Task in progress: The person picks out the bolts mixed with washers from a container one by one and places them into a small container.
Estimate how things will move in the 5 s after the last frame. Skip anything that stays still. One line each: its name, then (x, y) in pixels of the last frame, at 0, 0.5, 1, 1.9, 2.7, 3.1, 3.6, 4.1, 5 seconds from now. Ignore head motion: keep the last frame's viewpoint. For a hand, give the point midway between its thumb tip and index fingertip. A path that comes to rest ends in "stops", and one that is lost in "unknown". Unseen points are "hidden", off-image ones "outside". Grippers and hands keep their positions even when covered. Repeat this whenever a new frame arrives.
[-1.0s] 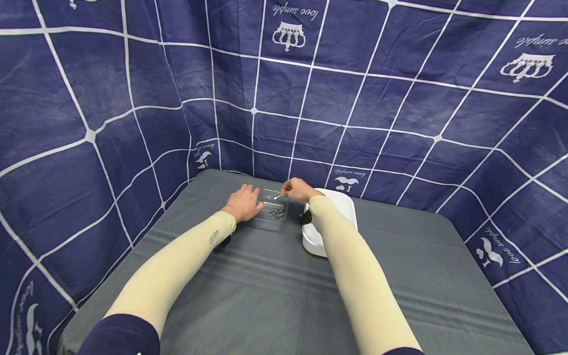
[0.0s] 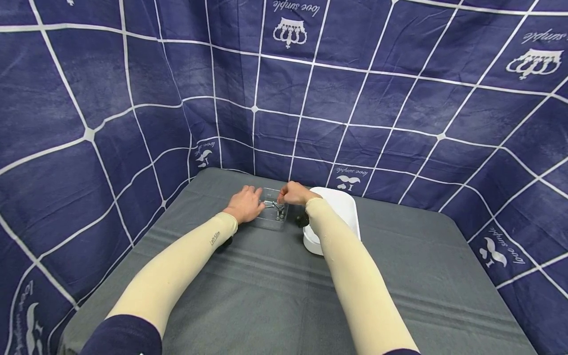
left hand: (258, 197) (258, 196) (257, 196) (268, 194) (285, 195) (295, 196) (305, 198) (309, 203) (307, 203)
right hand: (275, 204) (281, 200) (289, 197) (307, 197) (320, 200) (326, 199) (333, 200) (333, 201) (318, 206)

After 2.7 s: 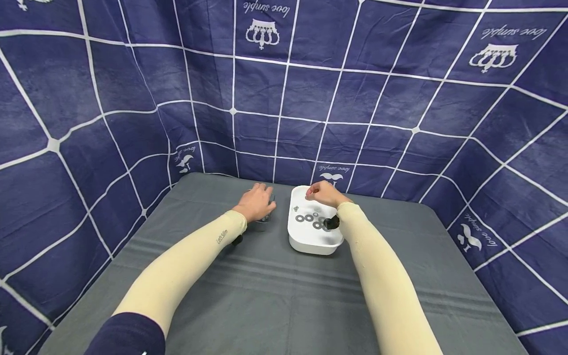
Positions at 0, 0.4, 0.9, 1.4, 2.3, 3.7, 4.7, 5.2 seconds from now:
left hand: (269, 196) (278, 196) (289, 198) (292, 202) stops
right hand: (304, 198) (309, 197) (316, 198) (317, 198) (303, 204) (296, 211) stops

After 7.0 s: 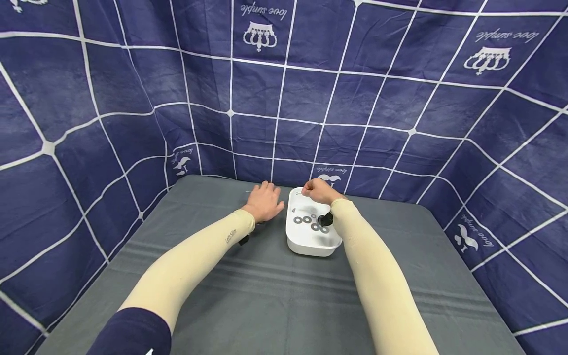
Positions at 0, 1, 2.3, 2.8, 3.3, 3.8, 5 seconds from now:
short silver bolt: (299, 193) (276, 190) (260, 198) (258, 198) (258, 198) (258, 198) hidden
left hand: (276, 197) (252, 196) (241, 202) (240, 203) (240, 203) (240, 203) (265, 201)
right hand: (300, 194) (279, 191) (258, 199) (254, 203) (263, 202) (271, 201) (289, 199)

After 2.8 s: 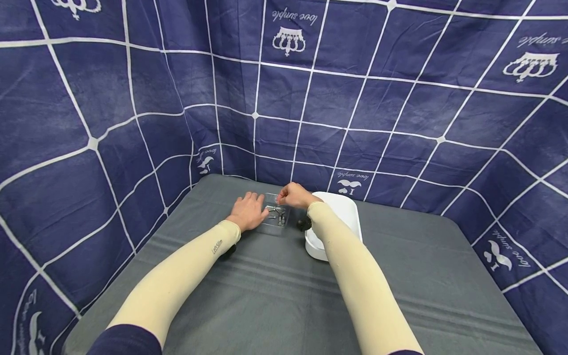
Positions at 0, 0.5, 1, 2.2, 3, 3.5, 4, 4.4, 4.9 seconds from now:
left hand: (260, 204) (260, 204) (260, 204) (286, 203) (301, 206) (306, 210) stops
right hand: (274, 205) (283, 205) (291, 204) (309, 203) (320, 207) (324, 209) (324, 211) (322, 212) (317, 212)

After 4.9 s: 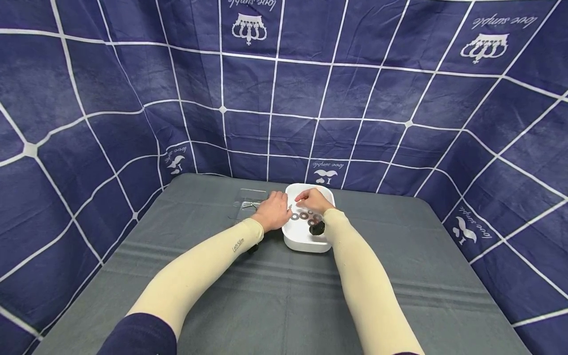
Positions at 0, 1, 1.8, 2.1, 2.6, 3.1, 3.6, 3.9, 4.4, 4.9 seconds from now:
short silver bolt: (290, 207) (290, 207) (290, 207) hidden hidden hidden (290, 210) (292, 209) (295, 207) (299, 200)

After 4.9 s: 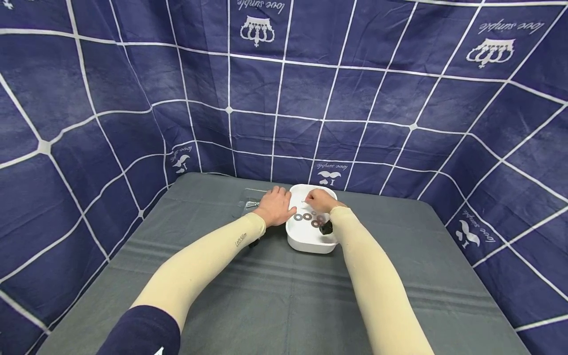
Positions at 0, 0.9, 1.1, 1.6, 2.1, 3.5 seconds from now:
short silver bolt: (304, 201) (299, 191) (295, 190) (286, 185) (276, 185) (257, 191)
left hand: (287, 203) (274, 193) (269, 193) (259, 192) (250, 192) (240, 199)
right hand: (304, 203) (300, 192) (297, 191) (286, 187) (274, 187) (256, 194)

